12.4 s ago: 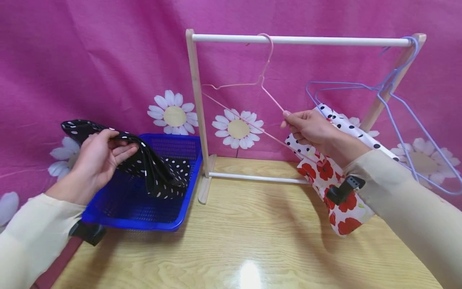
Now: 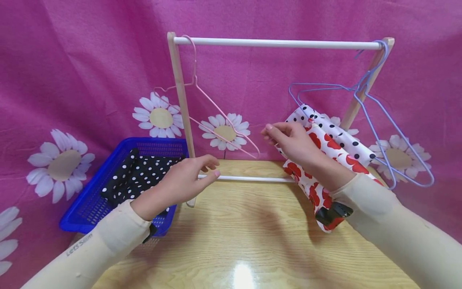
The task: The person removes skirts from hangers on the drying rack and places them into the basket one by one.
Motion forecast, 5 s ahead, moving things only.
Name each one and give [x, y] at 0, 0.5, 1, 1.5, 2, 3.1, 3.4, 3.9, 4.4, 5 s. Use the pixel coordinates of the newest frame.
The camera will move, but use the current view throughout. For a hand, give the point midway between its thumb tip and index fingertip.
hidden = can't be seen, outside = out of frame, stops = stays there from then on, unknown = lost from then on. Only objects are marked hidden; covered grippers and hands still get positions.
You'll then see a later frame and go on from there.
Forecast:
left hand: [224, 168] [233, 177] [242, 183] [253, 185] [263, 189] [278, 193] [281, 193] [284, 195] [283, 198] [285, 200]
right hand: [265, 132] [273, 140] [291, 143] [312, 146] [332, 144] [375, 133] [376, 132] [371, 135] [366, 137] [365, 134]

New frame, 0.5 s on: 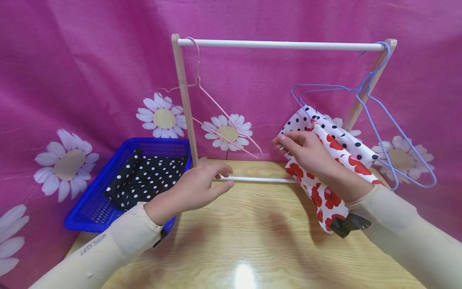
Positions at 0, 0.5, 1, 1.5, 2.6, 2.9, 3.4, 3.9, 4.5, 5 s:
white skirt with red flowers: [326, 186] [326, 186] [326, 186] [326, 186] [326, 186] [326, 186] [326, 186] [326, 186] [332, 178] [332, 177]
left hand: [236, 177] [245, 183] [255, 185] [266, 189] [281, 193] [284, 193] [287, 196] [285, 199] [287, 200] [288, 202]
right hand: [276, 140] [294, 143] [314, 146] [334, 145] [378, 134] [379, 133] [373, 136] [368, 137] stops

